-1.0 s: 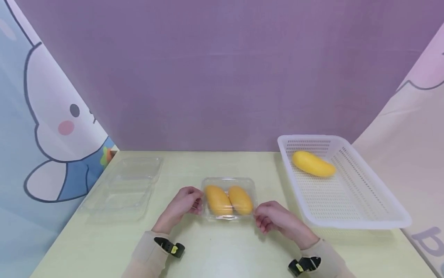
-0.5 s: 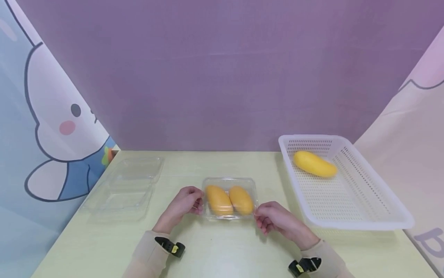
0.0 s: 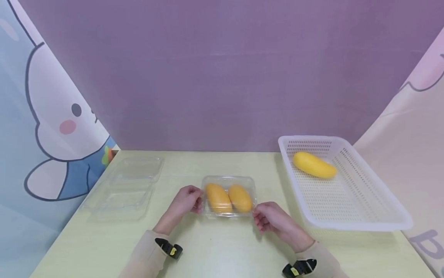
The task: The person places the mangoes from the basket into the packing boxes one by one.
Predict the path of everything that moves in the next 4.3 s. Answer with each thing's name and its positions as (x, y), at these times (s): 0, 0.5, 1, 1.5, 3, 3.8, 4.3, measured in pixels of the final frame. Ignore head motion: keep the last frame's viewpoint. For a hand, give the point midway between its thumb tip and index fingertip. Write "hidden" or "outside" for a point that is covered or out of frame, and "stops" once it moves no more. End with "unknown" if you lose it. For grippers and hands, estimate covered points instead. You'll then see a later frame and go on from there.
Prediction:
clear plastic box with two small mangoes: (229, 196) (229, 195) (231, 192) (233, 190) (239, 182) (242, 178) (243, 175)
left hand: (202, 194) (201, 204) (205, 200) (208, 197) (202, 195) (156, 176) (129, 172)
right hand: (252, 216) (252, 214) (254, 210) (257, 197) (231, 187) (234, 181) (235, 179)

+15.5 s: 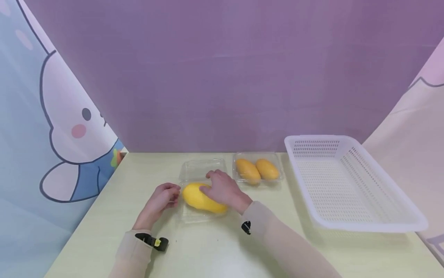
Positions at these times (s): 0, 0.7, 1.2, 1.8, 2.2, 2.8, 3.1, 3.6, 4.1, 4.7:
right hand: (202, 183) (210, 172) (213, 166) (220, 157) (221, 153) (222, 150) (225, 152) (226, 163) (227, 174) (229, 184)

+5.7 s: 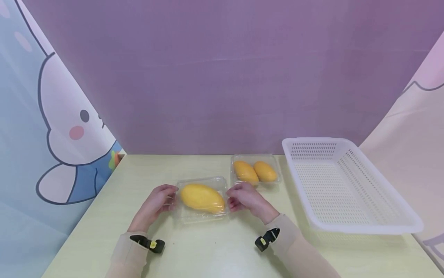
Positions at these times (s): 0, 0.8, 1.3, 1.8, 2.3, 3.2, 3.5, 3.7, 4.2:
clear plastic clamshell box: (202, 199) (202, 199) (202, 199) (202, 199) (202, 199) (201, 190) (201, 188) (202, 188) (202, 184)
large yellow mango: (203, 198) (203, 198) (203, 198) (203, 198) (203, 198) (202, 189) (202, 188) stops
right hand: (225, 195) (227, 205) (225, 213) (226, 215) (225, 215) (220, 207) (220, 205) (220, 204) (220, 200)

